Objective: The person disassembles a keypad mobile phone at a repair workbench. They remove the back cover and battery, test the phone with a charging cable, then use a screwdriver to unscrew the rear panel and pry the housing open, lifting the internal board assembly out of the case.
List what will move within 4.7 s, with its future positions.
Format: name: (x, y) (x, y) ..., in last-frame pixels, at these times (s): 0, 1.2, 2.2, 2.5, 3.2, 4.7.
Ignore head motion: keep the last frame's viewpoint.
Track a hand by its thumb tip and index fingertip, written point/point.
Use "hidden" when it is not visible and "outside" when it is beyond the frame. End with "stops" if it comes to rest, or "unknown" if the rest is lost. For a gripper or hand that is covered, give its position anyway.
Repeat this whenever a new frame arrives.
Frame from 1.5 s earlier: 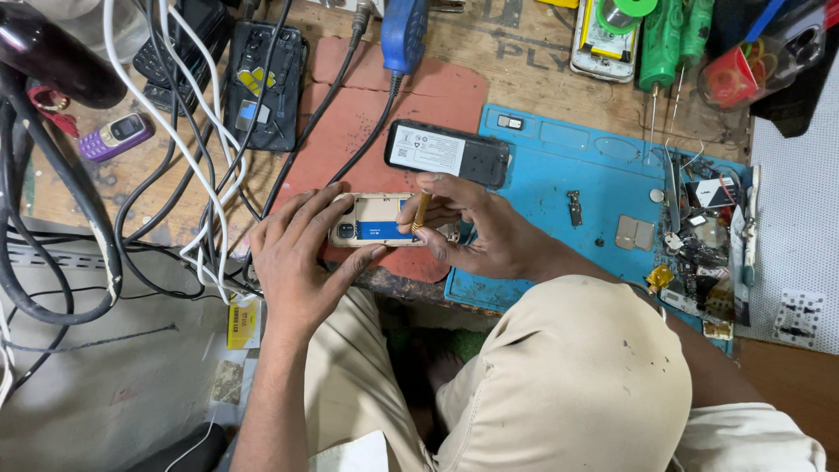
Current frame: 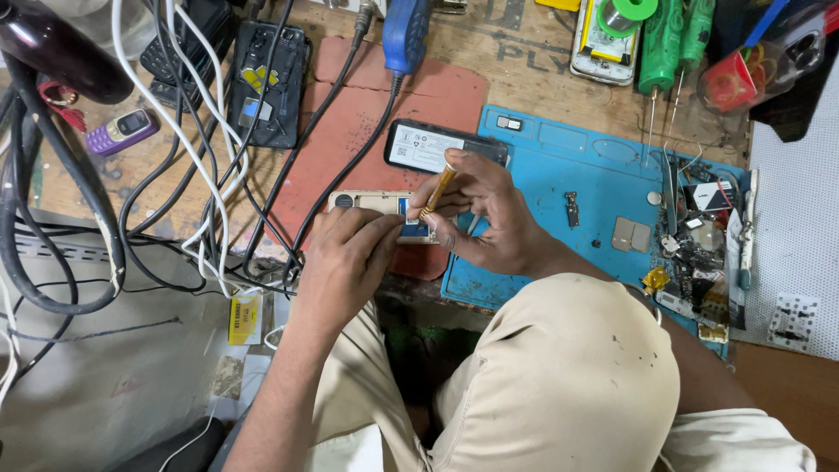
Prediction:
gold precision screwdriver: (437, 194) (430, 205) (431, 211) (422, 263) (423, 215) (462, 183)
left hand: (398, 239)/(398, 218) (406, 250)/(400, 232) (408, 252)/(402, 234) (405, 252)/(400, 233) (408, 254)/(401, 232) (395, 255)/(390, 248)
right hand: (433, 226)/(448, 158) (425, 236)/(433, 179) (428, 239)/(435, 186) (428, 273)/(418, 271) (425, 244)/(425, 199) (452, 208)/(494, 149)

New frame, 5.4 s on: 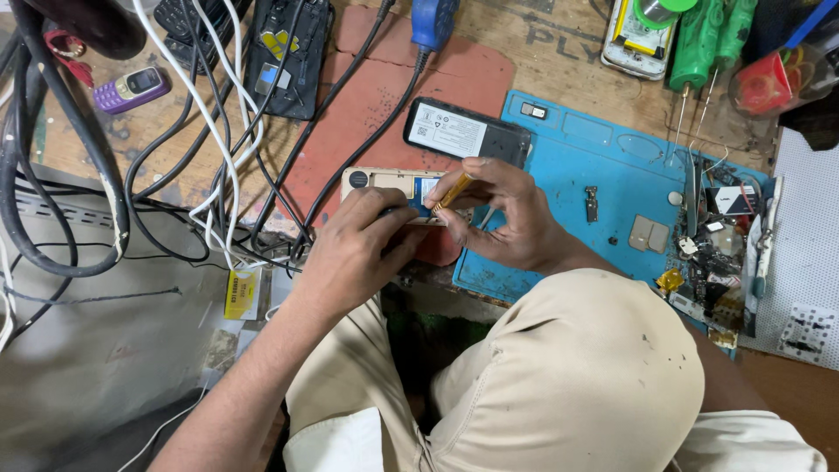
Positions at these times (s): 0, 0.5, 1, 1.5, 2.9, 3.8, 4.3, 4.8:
gold precision screwdriver: (452, 193) (430, 216) (456, 178) (444, 195) (501, 158) (522, 152) (495, 168) (536, 140)
left hand: (412, 244)/(412, 213) (417, 235)/(415, 213) (424, 233)/(419, 215) (419, 238)/(418, 214) (408, 237)/(400, 231) (475, 138)/(474, 140) (467, 148)/(467, 150) (475, 147)/(487, 149)
right hand: (447, 220)/(467, 167) (435, 227)/(432, 201) (450, 211)/(473, 144) (442, 220)/(448, 175) (481, 185)/(542, 120) (499, 166)/(515, 103) (488, 171)/(487, 144) (507, 145)/(501, 141)

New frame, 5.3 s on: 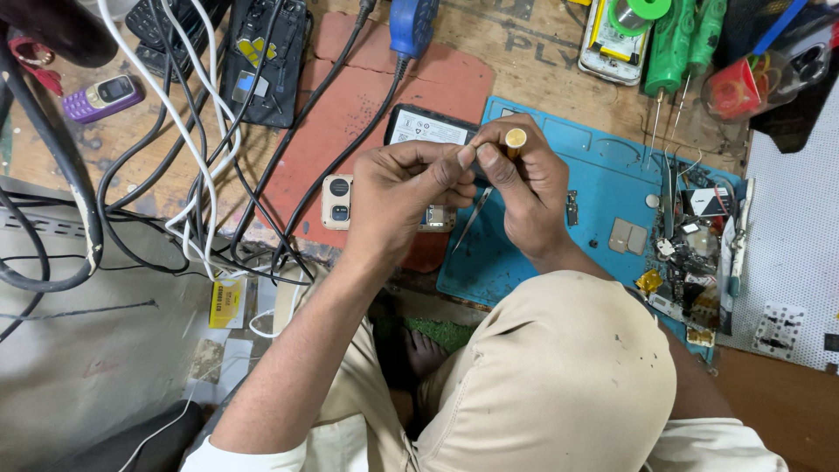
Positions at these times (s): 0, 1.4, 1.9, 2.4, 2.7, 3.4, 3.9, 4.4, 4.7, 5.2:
gold precision screwdriver: (513, 147) (503, 155) (502, 153) (567, 122) (519, 121) (488, 139) (462, 167) (450, 175) (452, 170) (454, 159)
left hand: (458, 157)/(470, 157) (458, 165)/(460, 149) (454, 165)/(459, 150) (455, 285)/(457, 268) (400, 315)/(407, 304) (460, 230)/(420, 176) (438, 245)/(409, 193) stops
right hand: (488, 153)/(479, 153) (482, 162)/(466, 166) (484, 161)/(468, 167) (542, 124)/(533, 139) (496, 135)/(505, 123) (482, 162)/(520, 98) (463, 186)/(484, 136) (445, 200)/(460, 155) (448, 190)/(462, 147) (449, 189)/(469, 130)

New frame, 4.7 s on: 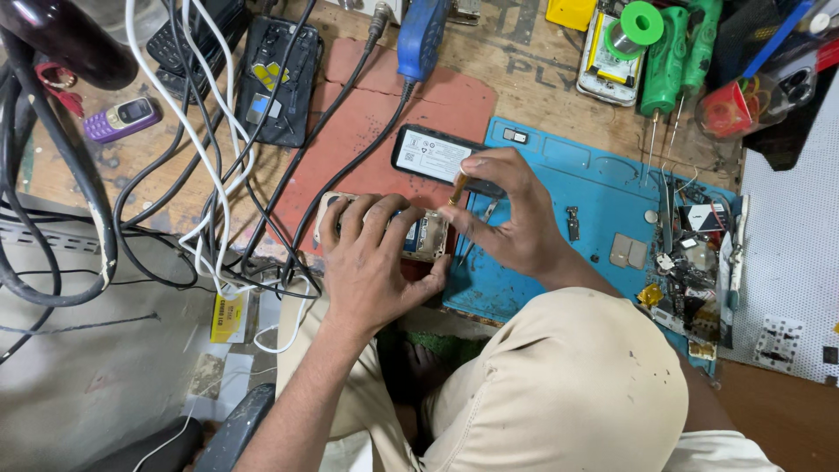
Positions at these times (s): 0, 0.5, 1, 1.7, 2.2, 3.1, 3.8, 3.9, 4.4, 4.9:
gold precision screwdriver: (459, 189) (461, 178) (469, 173) (463, 186) (461, 180) (454, 213) (447, 229) (438, 229) (446, 236) (449, 232)
left hand: (442, 259)/(415, 210) (442, 259)/(414, 210) (442, 259)/(414, 209) (443, 258)/(416, 211) (444, 258)/(417, 209) (437, 265)/(403, 229) (438, 257)/(405, 228) stops
right hand: (454, 208)/(469, 167) (455, 206)/(476, 150) (464, 201)/(487, 142) (450, 217)/(476, 173) (454, 206)/(475, 157) (453, 242)/(474, 185) (439, 257)/(449, 216) (439, 256)/(444, 218) (444, 251)/(448, 220) (447, 247)/(454, 209)

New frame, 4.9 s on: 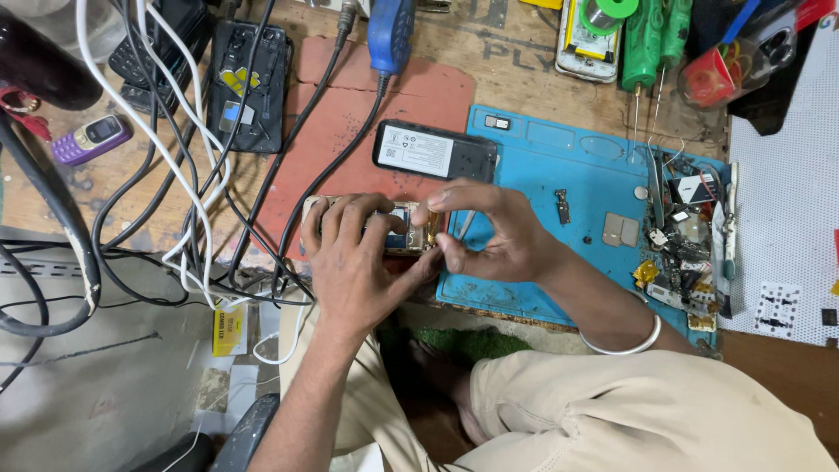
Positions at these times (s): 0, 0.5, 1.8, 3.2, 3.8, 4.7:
keypad phone with gold rear housing: (371, 226) (368, 227) (368, 225) (359, 224) (349, 221) (316, 243)
gold precision screwdriver: (434, 226) (428, 229) (430, 208) (562, 99) (554, 100) (538, 105)
left hand: (435, 254)/(392, 218) (429, 253)/(390, 220) (428, 253)/(394, 219) (454, 170)/(450, 143) (343, 252)/(313, 198) (309, 283)/(315, 263)
right hand: (434, 241)/(436, 202) (428, 246)/(426, 209) (431, 234)/(432, 181) (542, 112)/(622, 70) (531, 112)/(609, 68) (518, 119)/(587, 72)

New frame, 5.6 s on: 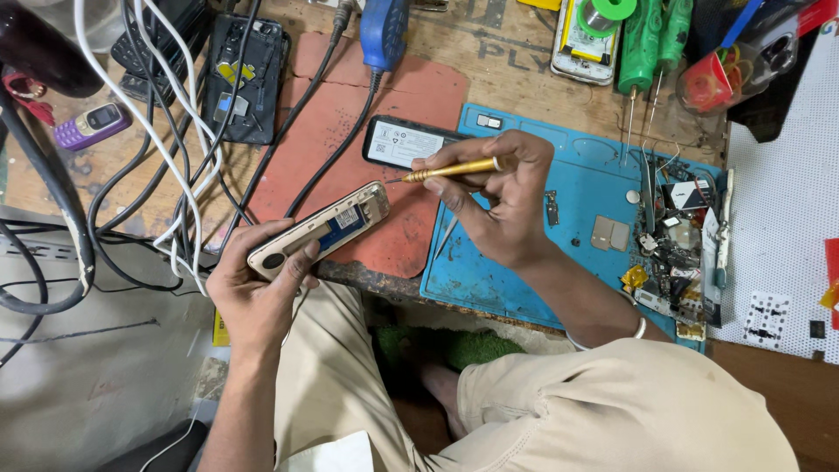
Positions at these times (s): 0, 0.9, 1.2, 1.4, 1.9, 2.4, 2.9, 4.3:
keypad phone with gold rear housing: (319, 231) (342, 270) (345, 270) (345, 268) (355, 265) (358, 270) (358, 267) (382, 224)
gold precision screwdriver: (448, 170) (430, 216) (428, 217) (421, 208) (421, 206) (482, 131) (513, 122) (503, 121)
left hand: (309, 249)/(289, 226) (339, 274)/(333, 180) (344, 272)/(334, 181) (347, 270)/(330, 176) (360, 271)/(337, 178) (383, 263)/(340, 187) (382, 260)/(331, 184) (388, 268)/(381, 176)
right hand: (440, 183)/(486, 148) (422, 229)/(418, 205) (421, 227)/(416, 205) (417, 225)/(409, 204) (416, 222)/(416, 195) (470, 147)/(476, 125) (527, 132)/(532, 94) (422, 210)/(401, 188)

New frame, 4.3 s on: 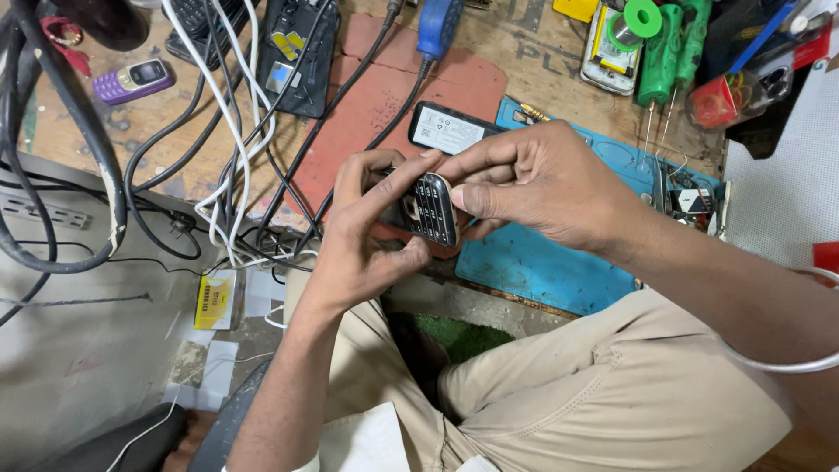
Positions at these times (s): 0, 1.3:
keypad phone with gold rear housing: (419, 207) (353, 157)
left hand: (421, 250)/(430, 159) (360, 155)/(354, 131)
right hand: (465, 195)/(441, 174) (398, 238)/(372, 181)

